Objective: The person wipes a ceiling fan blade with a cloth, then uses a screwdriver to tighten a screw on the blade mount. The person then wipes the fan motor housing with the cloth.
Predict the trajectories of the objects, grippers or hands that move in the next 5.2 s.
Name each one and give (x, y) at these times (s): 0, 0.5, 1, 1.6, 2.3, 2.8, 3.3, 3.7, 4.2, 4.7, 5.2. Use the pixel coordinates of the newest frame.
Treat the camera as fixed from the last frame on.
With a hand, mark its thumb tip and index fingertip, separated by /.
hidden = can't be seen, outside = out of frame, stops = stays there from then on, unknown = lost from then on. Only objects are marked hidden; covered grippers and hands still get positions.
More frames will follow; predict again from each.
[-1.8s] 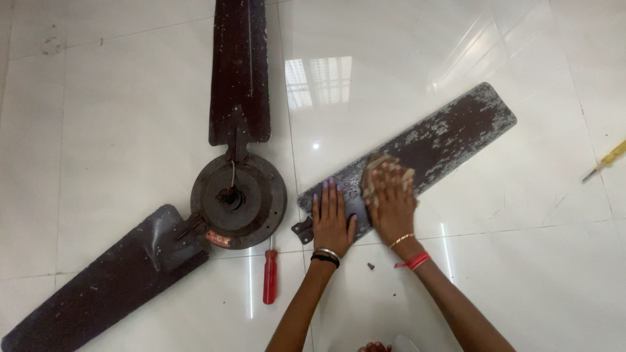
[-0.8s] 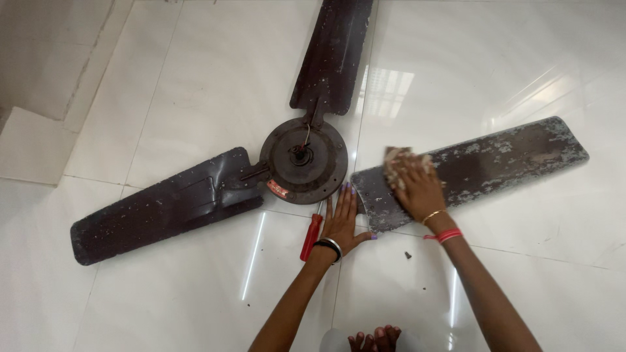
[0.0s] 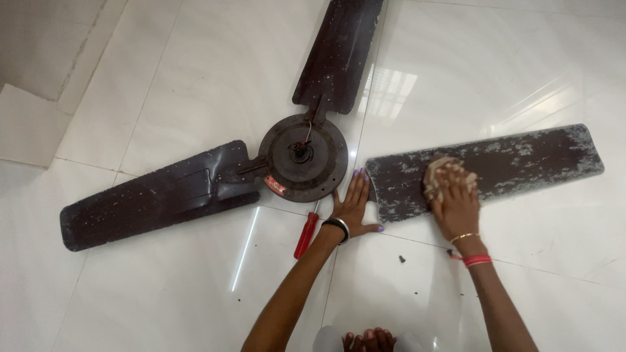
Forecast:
detached brown fan blade with chipped paint: (484, 171) (487, 173) (483, 172) (487, 178) (504, 198) (482, 193) (481, 192) (482, 191) stops
brown and beige patterned cloth: (449, 179) (389, 172) (456, 175) (494, 193) (496, 174) (419, 180) (443, 177) (430, 190) (395, 198) (460, 175) (411, 199)
left hand: (383, 231)/(365, 178) (381, 226)/(364, 180) (381, 223)/(367, 178) (364, 204)/(370, 184) (360, 205)/(369, 199) (355, 202)/(362, 198) (362, 195)/(362, 199) (360, 190)/(358, 190) (359, 190)/(360, 192) (361, 192)/(362, 196) (360, 191)/(360, 200)
right hand: (430, 196)/(436, 171) (382, 189)/(381, 165) (436, 189)/(447, 164) (489, 207)/(487, 189) (510, 183)/(497, 168) (407, 197)/(405, 172) (432, 192)/(430, 169) (406, 203)/(429, 182) (361, 226)/(379, 195) (441, 193)/(457, 168) (361, 222)/(386, 194)

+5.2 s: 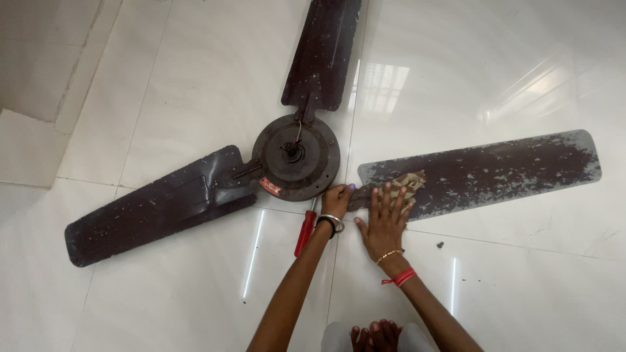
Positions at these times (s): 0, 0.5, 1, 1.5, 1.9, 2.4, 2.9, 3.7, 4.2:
brown and beige patterned cloth: (403, 190) (460, 155) (372, 166) (446, 170) (359, 193) (361, 198) (353, 197) (490, 151) (596, 135)
left hand: (353, 186)/(354, 195) (354, 187)/(355, 195) (356, 186)/(358, 194) (350, 182)/(358, 191) (339, 175)/(352, 183) (340, 175)/(351, 187) (343, 176)/(349, 184) (360, 196)/(360, 194) (360, 196)/(360, 195)
right hand: (355, 216)/(378, 187) (443, 172)/(455, 149) (373, 189)/(363, 176) (448, 184)/(441, 171) (369, 209)/(356, 201) (358, 216)/(351, 207) (368, 205)/(361, 196) (465, 164)/(479, 145) (565, 140)/(578, 126)

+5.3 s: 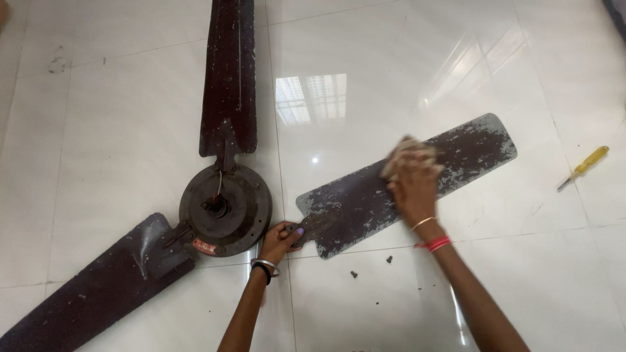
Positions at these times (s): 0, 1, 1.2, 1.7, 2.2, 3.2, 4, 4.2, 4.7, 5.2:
brown and beige patterned cloth: (410, 160) (345, 172) (296, 195) (388, 185) (310, 251) (305, 190) (335, 189) (405, 146) (410, 150) (500, 129)
right hand: (392, 181)/(401, 156) (344, 191)/(334, 179) (301, 215)/(290, 206) (385, 208)/(372, 189) (318, 278)/(301, 257) (305, 212)/(294, 196) (332, 215)/(326, 191) (397, 168)/(397, 148) (399, 172)/(404, 149) (477, 145)/(487, 125)

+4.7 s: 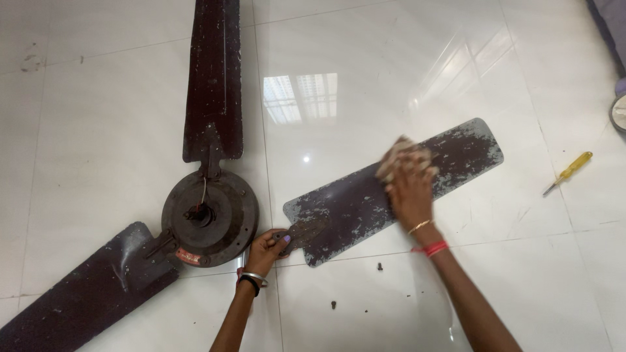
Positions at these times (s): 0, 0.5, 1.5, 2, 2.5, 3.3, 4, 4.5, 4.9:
detached brown fan blade with chipped paint: (393, 191) (393, 192) (385, 193) (381, 198) (385, 197) (385, 196) (387, 190) (389, 192) (395, 191)
brown and beige patterned cloth: (404, 161) (494, 140) (314, 204) (275, 245) (292, 233) (306, 217) (347, 203) (469, 155) (346, 189)
left hand: (287, 240)/(289, 232) (287, 240)/(289, 233) (281, 233)/(287, 232) (261, 223)/(283, 235) (260, 225)/(283, 231) (283, 236)/(285, 233) stops
right hand: (393, 183)/(397, 160) (470, 156)/(481, 136) (322, 221)/(305, 213) (288, 265)/(264, 258) (298, 257)/(282, 249) (313, 241)/(302, 236) (350, 234)/(339, 214) (448, 157)/(458, 152) (337, 209)/(335, 186)

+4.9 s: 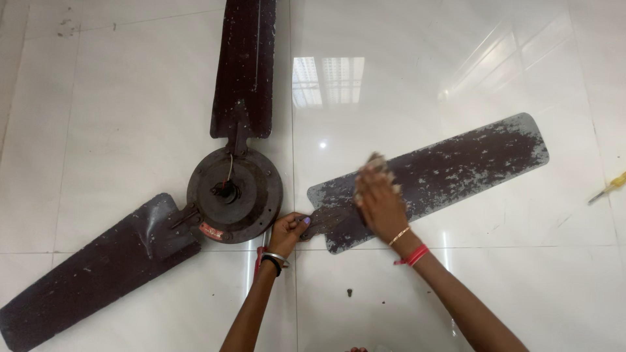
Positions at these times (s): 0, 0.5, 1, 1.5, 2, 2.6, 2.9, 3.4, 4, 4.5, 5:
brown and beige patterned cloth: (377, 176) (529, 131) (428, 174) (502, 161) (312, 183) (439, 161) (395, 167) (535, 137) (516, 147) (405, 180) (413, 194)
right hand: (365, 196)/(365, 172) (503, 137)/(508, 120) (411, 183)/(421, 161) (473, 164)/(485, 143) (310, 206)/(295, 186) (420, 168)/(425, 144) (385, 185)/(378, 162) (506, 135)/(521, 116) (494, 159)/(503, 136) (391, 195)/(396, 170) (386, 204)/(403, 177)

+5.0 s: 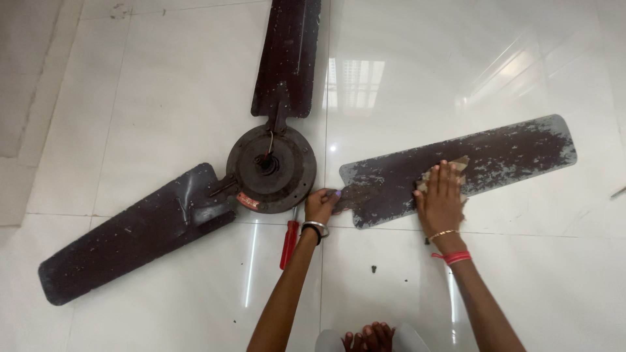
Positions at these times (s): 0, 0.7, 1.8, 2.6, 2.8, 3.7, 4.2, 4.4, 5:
brown and beige patterned cloth: (444, 181) (423, 180) (387, 166) (470, 148) (398, 186) (424, 186) (458, 156) (467, 146) (560, 191)
left hand: (339, 193)/(341, 193) (330, 183)/(340, 187) (326, 185)/(335, 188) (326, 186)/(336, 188) (328, 184)/(338, 187) (326, 186)/(336, 187) (324, 186)/(334, 188) (324, 186)/(334, 190) (330, 188)/(339, 190)
right hand: (416, 189)/(436, 164) (412, 184)/(416, 165) (394, 163)/(389, 159) (454, 163)/(457, 148) (393, 196)/(391, 191) (406, 196)/(408, 188) (440, 170)/(444, 146) (443, 160)/(449, 137) (525, 182)/(542, 170)

